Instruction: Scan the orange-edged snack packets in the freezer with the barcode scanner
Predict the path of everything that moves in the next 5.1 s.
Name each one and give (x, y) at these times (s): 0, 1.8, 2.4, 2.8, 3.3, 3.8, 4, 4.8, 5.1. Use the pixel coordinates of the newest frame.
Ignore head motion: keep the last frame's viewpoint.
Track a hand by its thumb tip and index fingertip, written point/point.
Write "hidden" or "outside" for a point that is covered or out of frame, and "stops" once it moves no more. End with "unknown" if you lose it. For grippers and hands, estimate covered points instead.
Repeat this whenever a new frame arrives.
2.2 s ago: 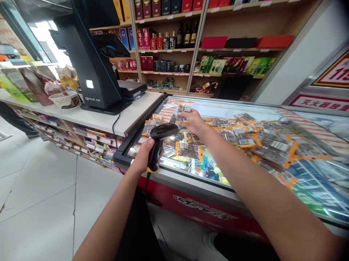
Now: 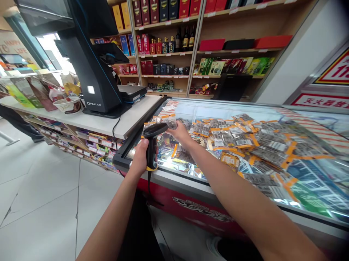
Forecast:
black and yellow barcode scanner: (153, 141) (146, 139) (156, 145) (157, 146) (138, 139) (142, 140) (148, 141) (155, 143) (156, 138)
orange-edged snack packet: hidden (165, 125) (177, 122) (176, 123) hidden hidden hidden hidden hidden
orange-edged snack packet: (148, 131) (148, 131) (148, 131) (148, 131) (148, 131) (154, 133) (166, 122) (177, 122) (180, 131)
left hand: (148, 138)/(155, 146) (139, 136)/(151, 144) (151, 140)/(161, 149) (153, 140)/(161, 151) (132, 135)/(144, 142) (136, 136)/(147, 143) (143, 136)/(152, 146) (152, 140)/(157, 146) (159, 142)/(160, 138)
right hand: (163, 129)/(169, 125) (164, 125)/(166, 121) (176, 123)/(183, 117) (176, 123)/(182, 117) (183, 121)/(186, 114) (148, 130)/(155, 124) (161, 124)/(167, 120) (175, 123)/(179, 121) (180, 133)/(183, 130)

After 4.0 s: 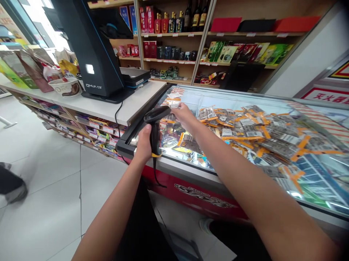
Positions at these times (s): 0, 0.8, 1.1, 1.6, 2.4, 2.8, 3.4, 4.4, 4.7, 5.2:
black and yellow barcode scanner: (155, 127) (162, 130) (162, 125) (172, 125) (170, 129) (179, 121) (264, 108) (249, 129) (254, 126) (255, 125)
orange-edged snack packet: (173, 108) (186, 109) (187, 119) (190, 121) (190, 121) hidden hidden hidden hidden hidden
orange-edged snack packet: hidden hidden hidden hidden hidden hidden (191, 114) (185, 103) (163, 108) (167, 110)
left hand: (150, 122)/(159, 133) (160, 126)/(164, 133) (166, 129)/(166, 125) (176, 133)/(167, 115) (151, 127)/(148, 117) (148, 129)/(149, 124) (190, 122)/(184, 114) (184, 103)/(181, 95) (164, 105)/(159, 95) (195, 119)/(205, 108)
right hand: (168, 111)/(174, 107) (182, 110)/(187, 108) (187, 121)/(190, 118) (200, 135)/(199, 119) (170, 132)/(179, 142) (175, 128)/(182, 123) (262, 96)/(251, 107) (242, 119)/(236, 128) (248, 114)/(241, 123) (249, 113)/(244, 122)

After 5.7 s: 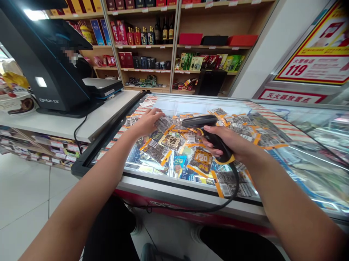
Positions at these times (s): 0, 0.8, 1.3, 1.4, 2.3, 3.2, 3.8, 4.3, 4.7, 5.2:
black and yellow barcode scanner: (212, 135) (212, 134) (212, 135) (211, 136) (211, 141) (211, 136) (209, 146) (208, 147) (216, 131) (212, 136)
orange-edged snack packet: (163, 124) (129, 115) (125, 116) stops
snack packet with pale label: (172, 141) (172, 141) (172, 141) (171, 139) (157, 136) (150, 126) (139, 120) (139, 120) hidden hidden
orange-edged dark snack packet: (156, 151) (156, 151) (156, 151) (156, 151) (156, 151) (156, 151) (159, 147) (159, 147) (143, 122) (140, 117)
left hand: (155, 126)/(165, 118) (132, 120)/(137, 109) (169, 150)/(173, 140) (167, 145)/(171, 136) (155, 126)/(156, 128) (155, 132)/(154, 129) (153, 150)/(162, 142) (153, 150)/(162, 142) (145, 128)/(143, 121) (172, 135)/(175, 128)
right hand: (201, 127)/(205, 137) (203, 125)/(203, 135) (201, 126)/(203, 135) (201, 127)/(203, 136) (205, 142)/(208, 147) (204, 131)/(203, 137) (202, 147)/(205, 153) (201, 149)/(206, 155) (206, 123)/(212, 134) (201, 126)/(207, 138)

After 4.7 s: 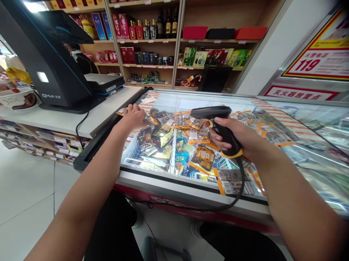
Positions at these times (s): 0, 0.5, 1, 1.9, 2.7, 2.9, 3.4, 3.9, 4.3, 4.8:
black and yellow barcode scanner: (220, 128) (216, 132) (211, 136) (199, 141) (192, 141) (194, 140) (218, 123) (226, 119) (210, 132) (210, 132)
orange-edged snack packet: (183, 122) (179, 123) (173, 126) (165, 128) (164, 131) (164, 130) (151, 122) stops
orange-edged snack packet: hidden hidden hidden hidden hidden hidden hidden (191, 123) (175, 124) (175, 125)
left hand: (146, 125)/(145, 117) (174, 132)/(177, 124) (172, 137)/(174, 128) (166, 136)/(170, 121) (170, 141)/(171, 118) (170, 139)/(173, 119) (162, 126)/(161, 117) (194, 138)/(200, 126) (191, 157)/(182, 132) (194, 160)/(183, 133)
right hand: (210, 119)/(215, 131) (205, 122)/(211, 134) (199, 128)/(204, 139) (187, 130)/(190, 138) (181, 129)/(185, 139) (185, 127)/(186, 137) (216, 106)/(210, 119) (224, 102)/(217, 114) (201, 120)/(203, 133) (200, 118)/(203, 132)

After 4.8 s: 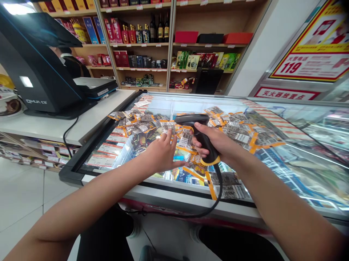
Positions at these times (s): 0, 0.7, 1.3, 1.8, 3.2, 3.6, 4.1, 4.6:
black and yellow barcode scanner: (202, 136) (212, 127) (202, 137) (199, 140) (210, 128) (206, 135) (202, 142) (208, 131)
orange-edged snack packet: (167, 129) (143, 118) (143, 118) (143, 118) hidden hidden hidden hidden
orange-edged snack packet: (185, 138) (190, 138) (178, 134) (174, 135) (145, 131) hidden hidden hidden
orange-edged snack packet: hidden hidden hidden hidden (184, 133) (166, 127) (165, 127) (137, 119)
left hand: (188, 164)/(176, 136) (184, 153)/(197, 141) (177, 146)/(179, 141) (175, 148)/(181, 140) (183, 142)/(179, 137) (160, 116)/(158, 126) (160, 115)/(158, 127) (134, 109)/(130, 104)
right hand: (192, 122)/(196, 136) (205, 113)/(201, 122) (192, 125)/(197, 138) (189, 128)/(193, 141) (203, 114)/(201, 124) (197, 123)/(198, 134) (189, 133)/(195, 143) (200, 120)/(202, 129)

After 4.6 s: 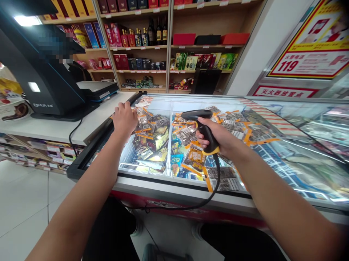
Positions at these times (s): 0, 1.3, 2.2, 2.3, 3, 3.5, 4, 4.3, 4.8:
black and yellow barcode scanner: (205, 129) (198, 137) (210, 123) (209, 122) (202, 133) (201, 136) (204, 129) (206, 128) (203, 129)
orange-edged snack packet: hidden (164, 130) (151, 123) (151, 123) hidden hidden hidden hidden hidden
orange-edged snack packet: hidden hidden (183, 120) (182, 120) (174, 128) (168, 127) (152, 130) hidden hidden
orange-edged snack packet: hidden hidden hidden hidden hidden (171, 117) (171, 117) (171, 119) (167, 110)
left hand: (135, 110)/(132, 105) (164, 135)/(168, 127) (180, 126)/(178, 118) (176, 128)/(175, 121) (173, 135)/(175, 128) (167, 134)/(170, 127) (161, 129)/(157, 122) (172, 126)/(170, 117) (157, 110)/(161, 117)
right hand: (197, 118)/(199, 127) (188, 128)/(191, 137) (207, 114)/(205, 120) (206, 114)/(203, 120) (192, 124)/(194, 132) (189, 126)/(194, 135) (196, 120)/(198, 128) (198, 117)/(200, 125) (195, 118)/(199, 128)

